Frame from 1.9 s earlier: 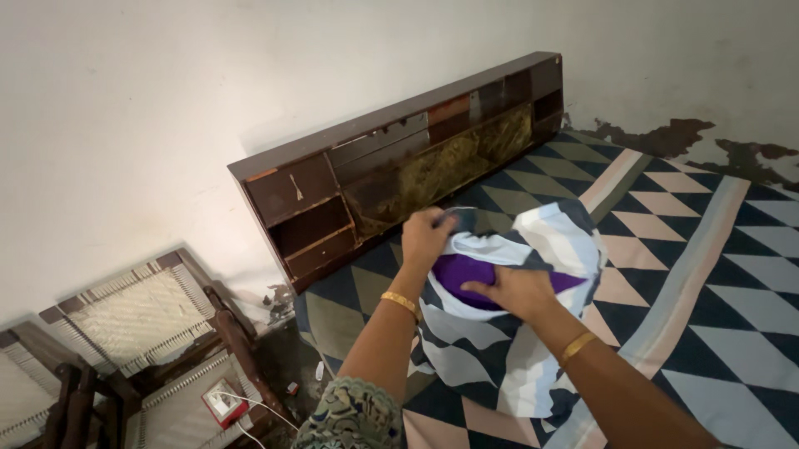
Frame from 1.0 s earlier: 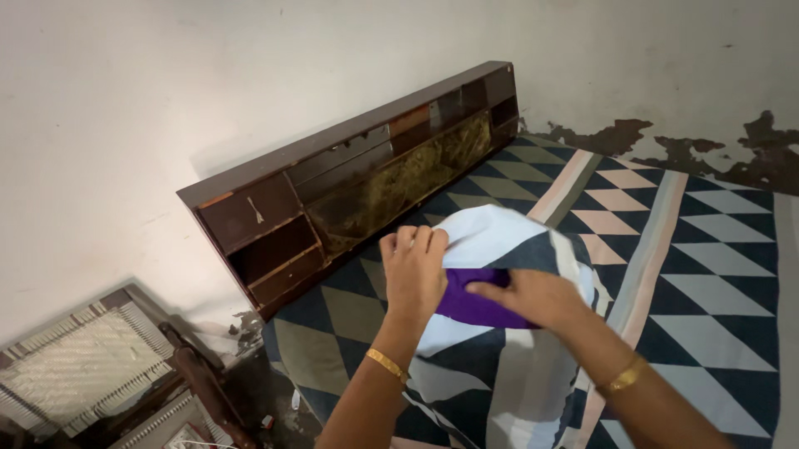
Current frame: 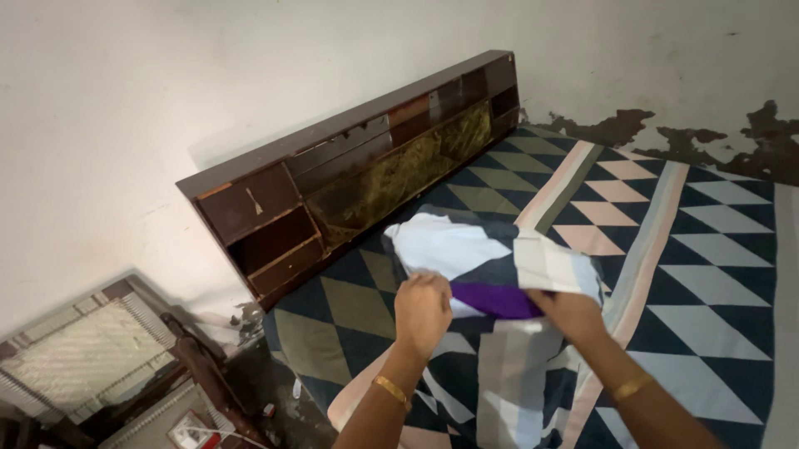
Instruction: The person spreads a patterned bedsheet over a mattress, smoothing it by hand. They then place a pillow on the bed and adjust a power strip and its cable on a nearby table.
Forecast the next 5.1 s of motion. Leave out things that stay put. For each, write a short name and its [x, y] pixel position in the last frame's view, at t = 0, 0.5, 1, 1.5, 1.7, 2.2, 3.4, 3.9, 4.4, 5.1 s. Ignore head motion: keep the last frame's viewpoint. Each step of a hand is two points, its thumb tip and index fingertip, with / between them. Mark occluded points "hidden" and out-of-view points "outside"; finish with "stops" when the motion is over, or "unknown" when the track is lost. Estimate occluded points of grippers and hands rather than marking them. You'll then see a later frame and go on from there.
purple pillow in diamond-patterned pillowcase: [493, 324] [470, 340] [460, 347] [414, 298] [437, 269] [471, 381] [501, 311] [447, 301] [460, 303] [511, 169]
left hand: [444, 297]/[448, 293] [501, 297]/[496, 252] [515, 321]/[515, 243] [448, 220]/[425, 220] [371, 250]/[363, 234] [432, 388]/[429, 355] [401, 323]/[386, 326] [399, 292]/[381, 275] [410, 276]/[400, 264] [459, 144]/[442, 128]
right hand: [525, 285]/[536, 274] [545, 300]/[546, 293] [527, 274]/[521, 268] [473, 335]/[484, 308] [492, 296]/[496, 262] [472, 378]/[460, 347] [497, 269]/[504, 271] [452, 298]/[463, 313] [445, 285]/[468, 295] [505, 164]/[529, 169]

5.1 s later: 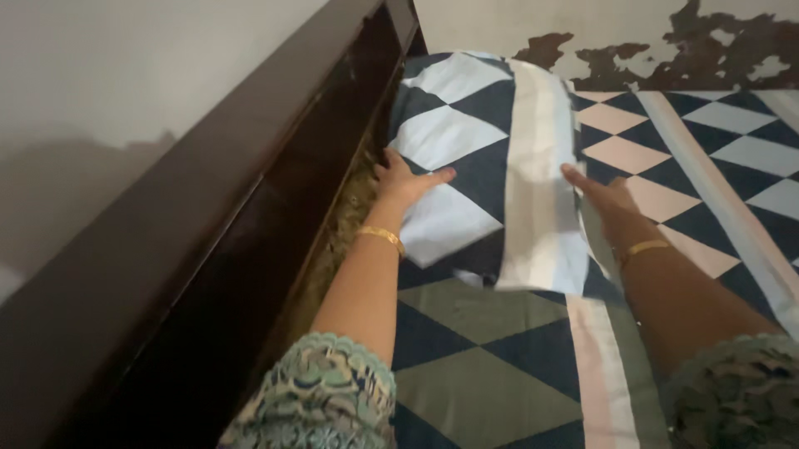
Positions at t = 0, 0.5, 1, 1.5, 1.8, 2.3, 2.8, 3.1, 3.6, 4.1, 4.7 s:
purple pillow in diamond-patterned pillowcase: [489, 172] [463, 199] stops
left hand: [456, 181]/[388, 150] [485, 361]/[446, 296] outside outside outside outside unknown
right hand: [568, 197]/[601, 189] [506, 366]/[534, 322] outside outside outside outside outside unknown

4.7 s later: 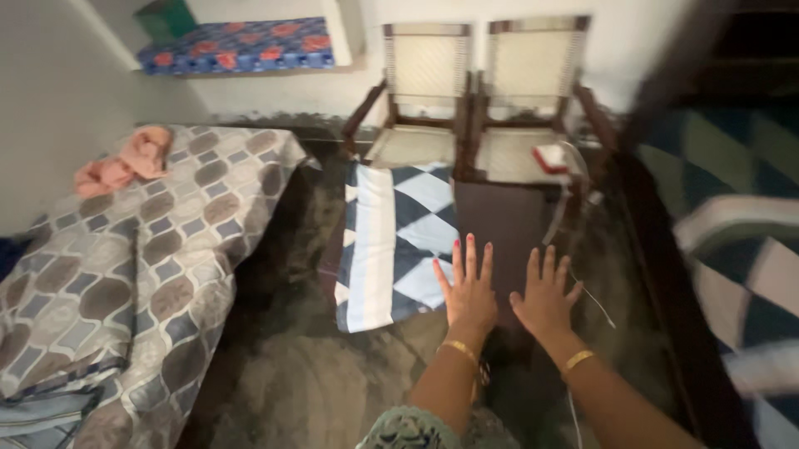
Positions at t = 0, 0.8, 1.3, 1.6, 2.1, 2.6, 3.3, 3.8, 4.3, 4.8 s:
brown pillow in diamond-patterned pillowcase: [397, 243] [403, 259] [416, 225] [435, 209] [439, 249] [435, 251] [447, 178] [505, 128] [721, 121] outside
left hand: [492, 293]/[487, 245] [414, 254]/[401, 234] [388, 194]/[378, 197] [323, 193]/[342, 190] [429, 273]/[424, 264] [433, 285]/[429, 278] [430, 113]/[430, 117] [522, 12]/[516, 16] [644, 108]/[621, 111] outside
right hand: [513, 297]/[538, 252] [427, 253]/[458, 247] [404, 178]/[407, 166] [402, 210]/[396, 190] [464, 270]/[483, 254] [465, 279]/[466, 271] [439, 77]/[454, 89] [507, 89]/[532, 52] outside outside

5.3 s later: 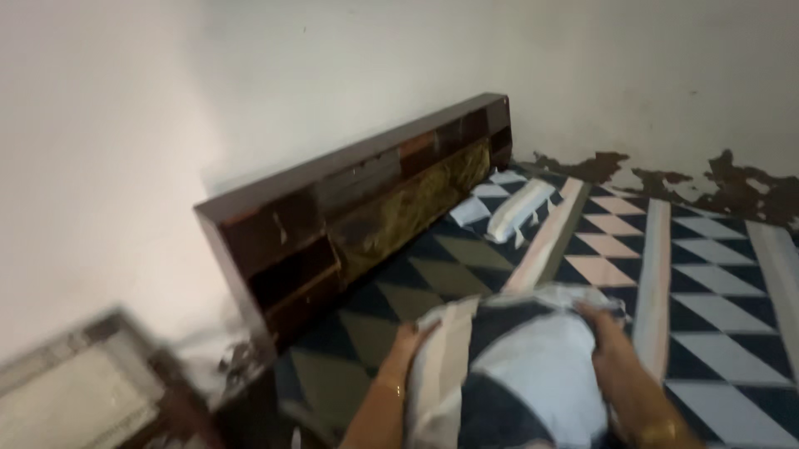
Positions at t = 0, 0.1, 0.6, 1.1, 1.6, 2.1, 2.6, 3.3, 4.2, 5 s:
brown pillow in diamond-patterned pillowcase: [512, 374] [497, 366] [457, 291] [444, 295] [435, 311] [443, 316] [443, 294] [444, 304] stops
left hand: [437, 318]/[423, 325] [429, 319]/[418, 328] [416, 224]/[408, 221] [404, 250]/[399, 230] [404, 294]/[399, 274] [388, 286]/[378, 285] [435, 262]/[433, 246] [457, 230]/[454, 243] [435, 251]/[434, 249] [385, 301]/[378, 282]
right hand: [578, 350]/[566, 314] [549, 310]/[544, 298] [510, 246]/[503, 245] [468, 306]/[483, 318] [426, 341]/[453, 323] [458, 331]/[477, 347] [435, 293]/[450, 276] [535, 267]/[527, 271] [499, 264]/[503, 261] [421, 356]/[456, 348]

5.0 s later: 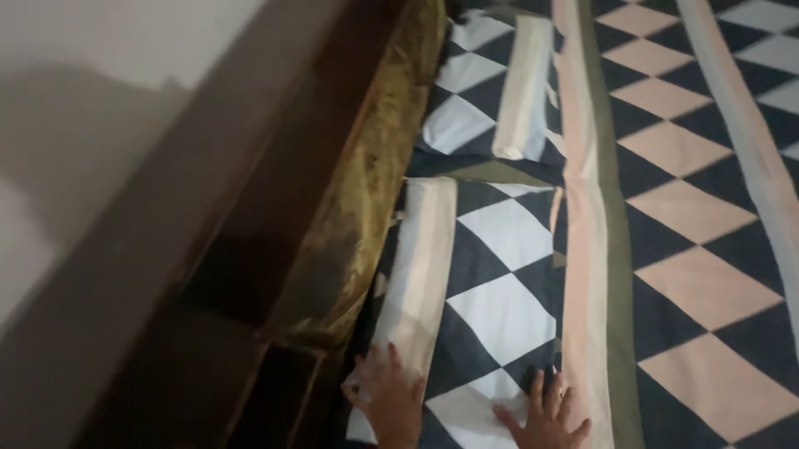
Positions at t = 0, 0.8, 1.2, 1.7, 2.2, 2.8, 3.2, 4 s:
left hand: [422, 379]/[391, 345] outside outside unknown
right hand: [498, 408]/[541, 372] outside outside outside outside outside outside outside

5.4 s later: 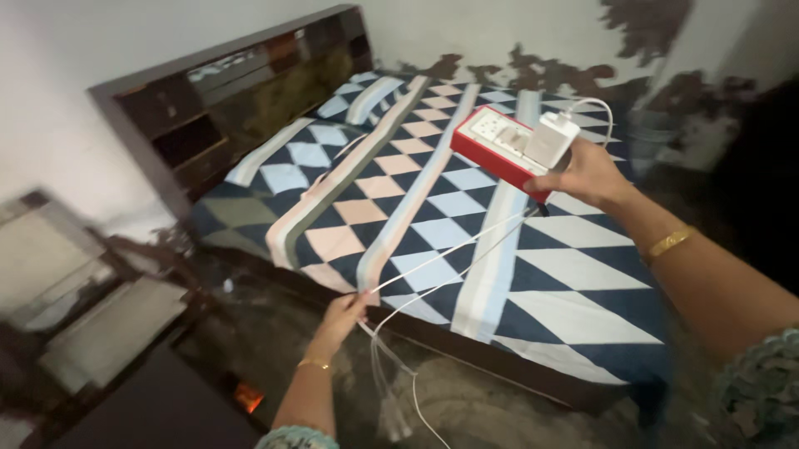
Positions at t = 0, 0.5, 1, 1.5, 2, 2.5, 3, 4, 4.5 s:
red and white power strip with charger and cable: [506, 150] [655, 196] outside hidden hidden outside outside outside outside
left hand: [368, 294]/[370, 307] [376, 282]/[370, 291] [715, 275]/[727, 285] outside outside outside outside outside outside
right hand: [530, 188]/[545, 141] [671, 241]/[706, 188] outside unknown

